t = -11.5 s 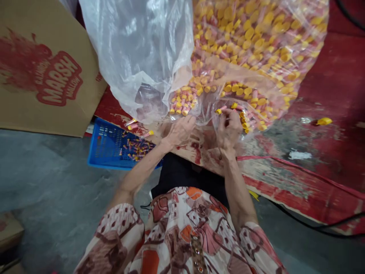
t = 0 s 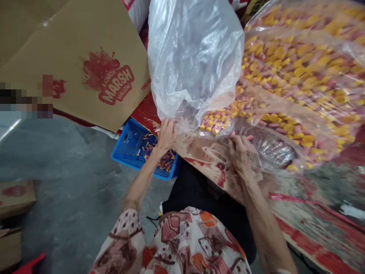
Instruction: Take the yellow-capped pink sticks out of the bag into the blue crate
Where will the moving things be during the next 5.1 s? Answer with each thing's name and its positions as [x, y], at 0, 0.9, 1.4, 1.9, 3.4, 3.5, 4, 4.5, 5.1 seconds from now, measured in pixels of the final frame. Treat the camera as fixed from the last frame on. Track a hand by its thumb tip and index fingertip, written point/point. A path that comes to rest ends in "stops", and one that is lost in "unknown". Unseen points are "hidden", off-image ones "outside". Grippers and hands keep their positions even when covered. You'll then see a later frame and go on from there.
clear bag of yellow and pink pieces: [299, 85] [299, 85] [299, 85] [299, 85] [299, 85] [299, 85] [299, 85] [299, 85] [315, 81]
right hand: [230, 140]/[227, 140] [234, 138]/[230, 133] [225, 137]/[220, 132] [217, 137]/[214, 133] [216, 137]/[215, 133] [213, 139]/[211, 135] [220, 139]/[215, 134] [214, 142]/[213, 138] [278, 130]/[266, 126]

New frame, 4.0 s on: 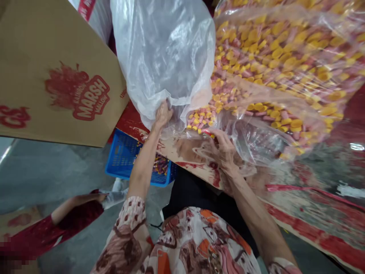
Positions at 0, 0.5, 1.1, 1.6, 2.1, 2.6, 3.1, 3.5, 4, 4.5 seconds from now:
clear bag of yellow and pink pieces: [282, 76] [282, 76] [291, 64] [283, 62] [289, 69] [279, 57] [278, 53] [275, 69] [273, 68] [297, 87]
yellow-capped pink stick: [209, 134] [205, 142] hidden hidden hidden hidden hidden hidden hidden hidden
left hand: [170, 108]/[167, 99] [202, 140]/[199, 138] [204, 143]/[207, 137] [203, 143]/[206, 141] [149, 157]/[148, 151] [220, 102]/[234, 91] [225, 114]/[236, 103] [201, 121]/[208, 115] [178, 116]/[176, 110] [199, 143]/[202, 134]
right hand: [209, 138]/[204, 134] [203, 143]/[202, 138] [265, 120]/[253, 117] [253, 110]/[253, 102] [242, 134]/[242, 126] [279, 83]/[277, 75] [262, 104]/[260, 96] [272, 120]/[280, 100] [257, 129]/[251, 127] [222, 129]/[216, 123]

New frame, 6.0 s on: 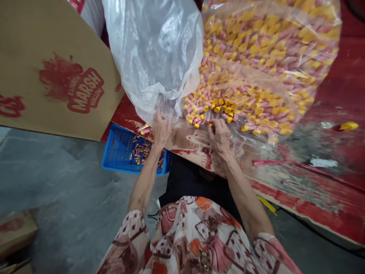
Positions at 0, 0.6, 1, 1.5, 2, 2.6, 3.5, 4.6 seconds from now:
yellow-capped pink stick: hidden hidden [205, 117] [207, 127] [203, 125] hidden hidden hidden
left hand: [168, 118]/[163, 112] [199, 134]/[200, 134] [183, 137]/[186, 136] [170, 101]/[171, 98] [177, 125]/[179, 122] [203, 134]/[204, 136] [166, 96]/[165, 97] [182, 135]/[185, 133]
right hand: [210, 127]/[206, 124] [205, 131]/[204, 125] [205, 117]/[206, 121] [212, 126]/[211, 130] [206, 125]/[206, 130] [223, 130]/[217, 134] [196, 128]/[193, 126] [200, 121]/[198, 118]

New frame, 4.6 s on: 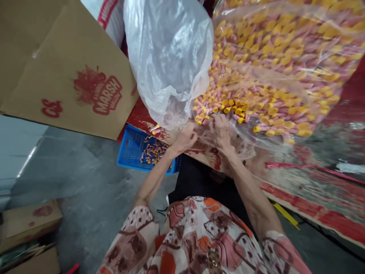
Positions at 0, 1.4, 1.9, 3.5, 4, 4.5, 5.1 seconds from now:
yellow-capped pink stick: hidden [212, 123] [198, 125] hidden hidden hidden hidden
yellow-capped pink stick: hidden hidden hidden [207, 123] [218, 123] [206, 126] hidden
left hand: [191, 136]/[194, 134] [174, 100]/[171, 100] [199, 123]/[194, 122] unknown
right hand: [210, 122]/[207, 119] [212, 122]/[213, 126] [200, 122]/[203, 130] [209, 125]/[207, 123] [218, 126]/[214, 122] [207, 131]/[207, 129] [237, 120]/[235, 118]

